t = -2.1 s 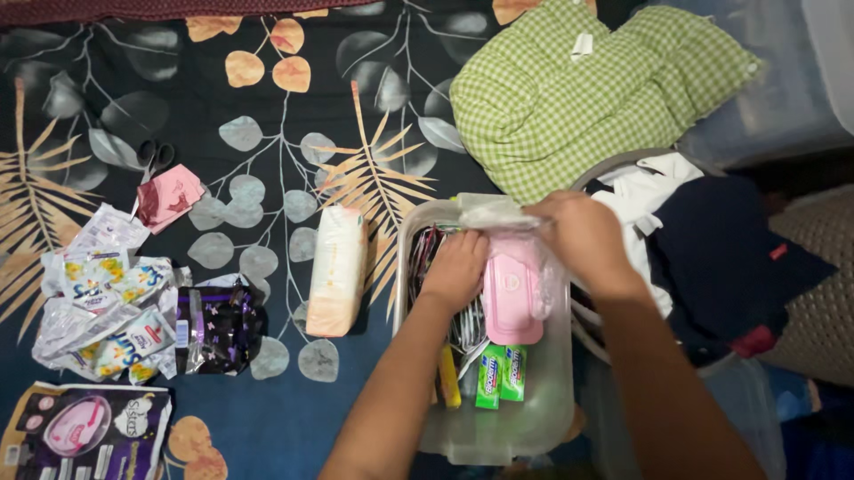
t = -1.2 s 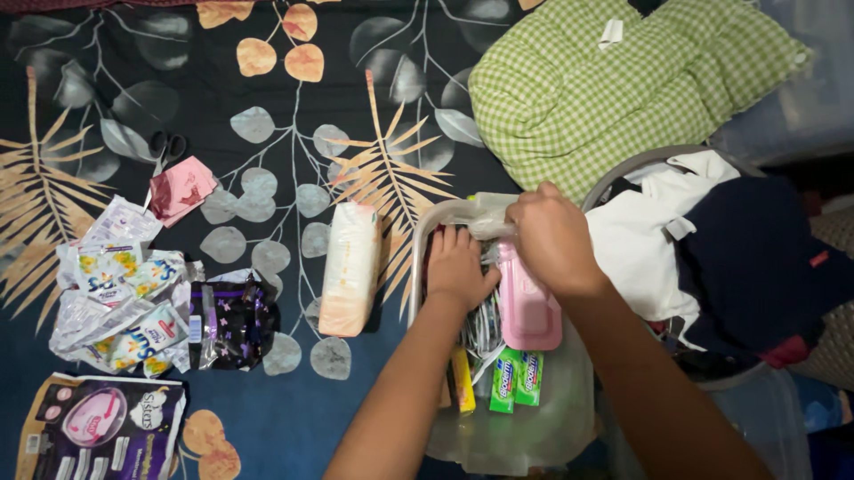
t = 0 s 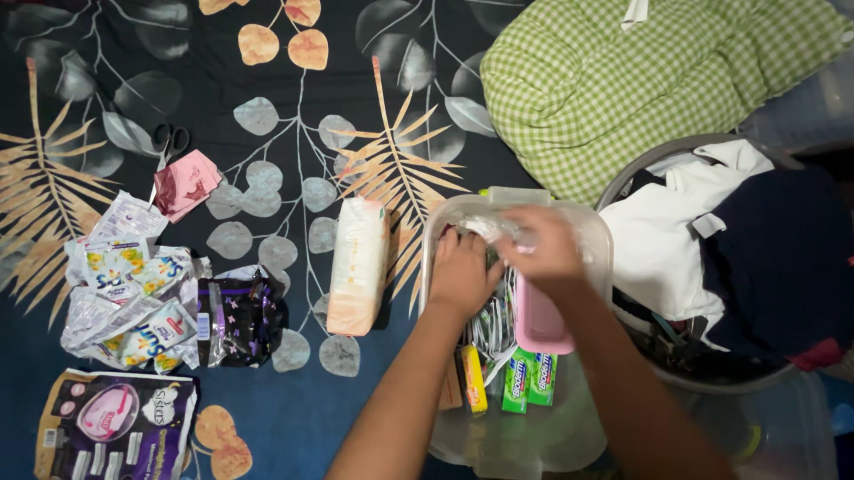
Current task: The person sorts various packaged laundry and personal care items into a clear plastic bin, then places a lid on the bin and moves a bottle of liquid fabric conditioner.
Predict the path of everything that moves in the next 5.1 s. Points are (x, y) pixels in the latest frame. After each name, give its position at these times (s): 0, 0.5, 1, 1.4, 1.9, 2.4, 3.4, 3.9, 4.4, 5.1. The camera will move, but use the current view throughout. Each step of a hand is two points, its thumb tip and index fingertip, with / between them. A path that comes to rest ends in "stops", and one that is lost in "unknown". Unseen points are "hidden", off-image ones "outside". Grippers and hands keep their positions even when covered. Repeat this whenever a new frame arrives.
black and purple pad pack: (240, 321) (240, 321) (240, 321) (240, 321) (240, 321) (255, 298) (299, 304) (591, 378) (536, 383) (519, 370)
left hand: (504, 263)/(480, 232) (488, 266)/(481, 245) (490, 265)/(484, 253) (496, 257)/(505, 240) (356, 240)/(358, 213) (239, 317)/(212, 307) (271, 264)/(305, 264) (475, 409)/(478, 402) (480, 398)/(476, 375) (478, 396)/(473, 386)
right hand: (505, 244)/(504, 218) (502, 248)/(501, 236) (499, 257)/(502, 231) (506, 238)/(509, 227) (449, 221)/(454, 204) (262, 304)/(288, 281) (317, 299)/(320, 273) (594, 377)/(617, 347) (533, 398)/(576, 374) (503, 381)/(547, 368)

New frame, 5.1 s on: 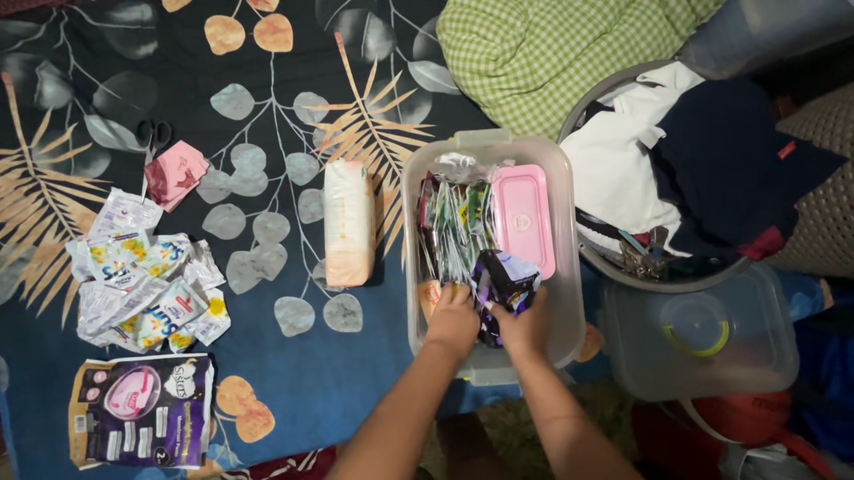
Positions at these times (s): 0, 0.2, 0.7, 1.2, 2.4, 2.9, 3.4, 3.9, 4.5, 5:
black and purple pad pack: (503, 291) (497, 299) (486, 307) (486, 314) hidden (484, 310) stops
white Surf detergent sachets: hidden hidden hidden hidden hidden hidden hidden (120, 321) (114, 302) (230, 236)
left hand: (470, 324)/(466, 319) (465, 323)/(462, 317) (462, 277)/(453, 274) (486, 324)/(464, 289) (479, 303)/(469, 285) (444, 263)/(435, 246) (158, 335)/(104, 330) (155, 349)/(103, 340) (104, 302)/(115, 291) (199, 231)/(208, 194)
right hand: (491, 304)/(529, 286) (484, 325)/(493, 298) (486, 345)/(496, 321) (498, 333)/(498, 311) (494, 345)/(495, 341) (482, 271)/(486, 278) (258, 300)/(254, 283) (160, 344)/(118, 306) (130, 311)/(122, 293) (223, 206)/(229, 195)

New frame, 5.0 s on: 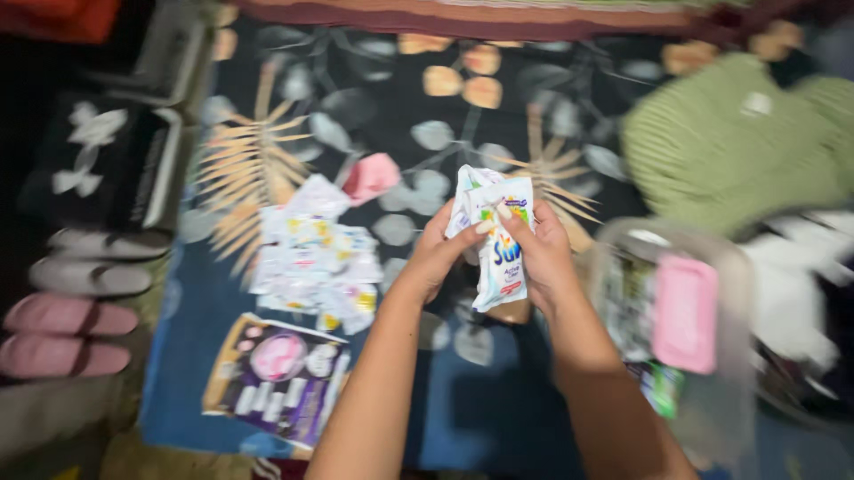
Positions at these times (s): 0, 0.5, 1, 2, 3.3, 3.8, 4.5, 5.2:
white Surf detergent sachets: (496, 240) (718, 325) (799, 307) outside outside outside (783, 275) (672, 292)
left hand: (484, 228)/(481, 197) (663, 318)/(680, 297) (744, 276)/(730, 270) outside outside outside (790, 224)/(767, 190) (669, 291)/(651, 255)
right hand: (507, 213)/(506, 204) (770, 304)/(726, 316) outside/(843, 287) outside outside outside outside/(818, 237) (676, 314)/(676, 292)

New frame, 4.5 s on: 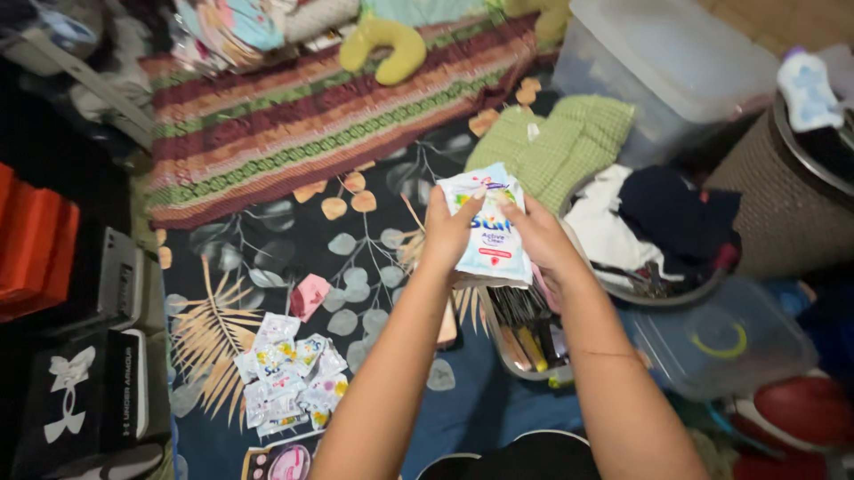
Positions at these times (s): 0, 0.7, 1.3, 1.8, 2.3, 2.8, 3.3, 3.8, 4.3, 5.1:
white Surf detergent sachets: (488, 227) (513, 274) (501, 284) (500, 287) (488, 284) (488, 284) (488, 284) (488, 284) hidden hidden
white Surf detergent sachets: hidden hidden hidden hidden hidden (281, 377) (247, 357) (237, 273) (494, 247) (529, 283)
left hand: (479, 198)/(465, 185) (511, 275)/(491, 256) (498, 295)/(478, 276) (500, 299)/(478, 284) (433, 311)/(428, 291) (302, 391)/(286, 389) (281, 371)/(240, 354) (251, 281)/(246, 255) (452, 224)/(460, 204) (538, 303)/(528, 302)
right hand: (505, 205)/(495, 197) (518, 287)/(519, 272) (513, 274)/(513, 269) (497, 265)/(506, 257) (440, 274)/(445, 262) (304, 371)/(297, 371) (284, 347)/(284, 344) (303, 270)/(292, 258) (501, 247)/(484, 229) (550, 288)/(553, 264)

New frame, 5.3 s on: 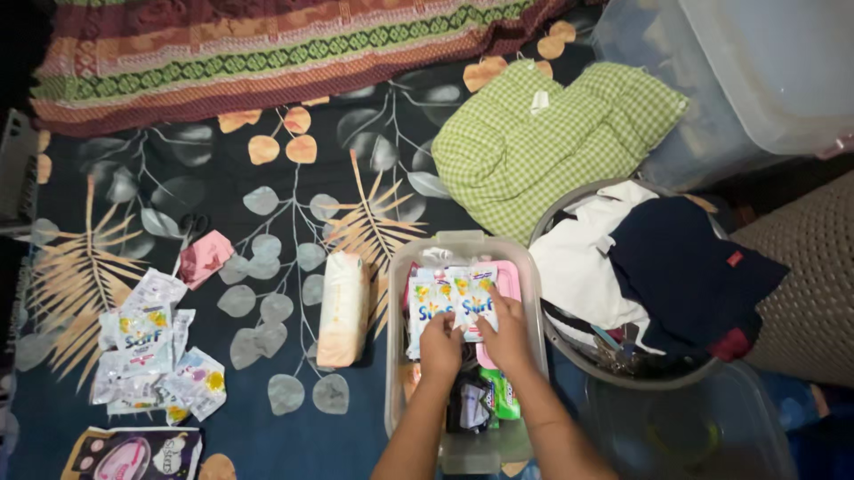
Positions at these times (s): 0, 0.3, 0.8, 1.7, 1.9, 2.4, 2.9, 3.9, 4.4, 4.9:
white Surf detergent sachets: (454, 304) (454, 303) (448, 287) stops
white Surf detergent sachets: (139, 332) (139, 332) (139, 332) (139, 332) (168, 365) (143, 376) (112, 358) (447, 327) (433, 348) (435, 343)
left hand: (461, 328)/(452, 317) (454, 328)/(446, 325) (355, 304)/(371, 304) (112, 409)/(138, 396) (141, 396)/(168, 388) (136, 401)/(145, 405) (53, 368)/(57, 373) (428, 309)/(409, 281) (413, 342)/(404, 308) (429, 350)/(401, 326)
right hand: (477, 320)/(493, 287) (473, 321)/(502, 288) (345, 316)/(338, 294) (156, 333)/(162, 355) (160, 353)/(171, 375) (150, 406)/(153, 412) (81, 343)/(98, 329) (450, 321)/(447, 308) (443, 352)/(457, 352) (437, 344)/(451, 347)

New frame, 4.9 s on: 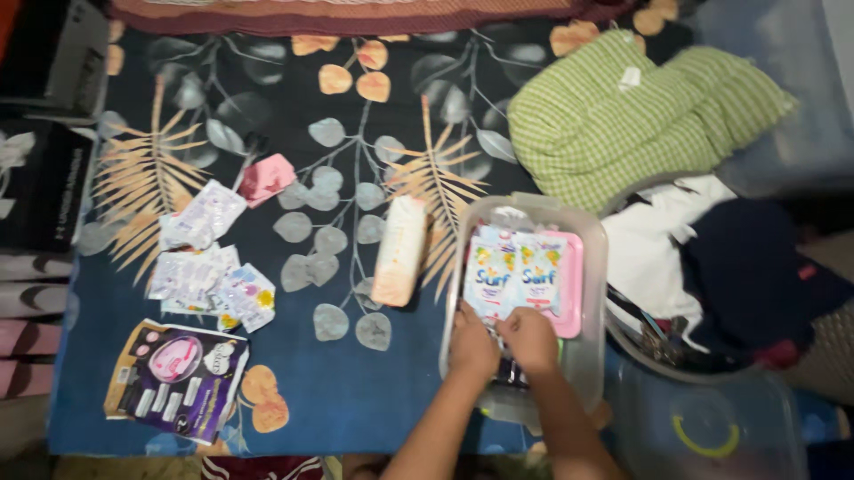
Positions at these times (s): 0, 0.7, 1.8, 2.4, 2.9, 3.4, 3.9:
white Surf detergent sachets: (492, 320) hidden hidden hidden hidden outside outside
white Surf detergent sachets: (190, 279) (157, 306) (96, 187) (455, 263) (634, 293) (603, 211) (617, 304)
left hand: (490, 326)/(462, 300) (201, 290)/(178, 288) (98, 169)/(95, 167) (425, 176)/(409, 148) (497, 259)/(507, 153) (422, 162)/(456, 125) (452, 196)/(466, 129)
right hand: (496, 322)/(508, 326) (243, 215)/(227, 241) (156, 162)/(160, 153) (473, 212)/(471, 166) (682, 208)/(648, 143) outside outside/(781, 33)

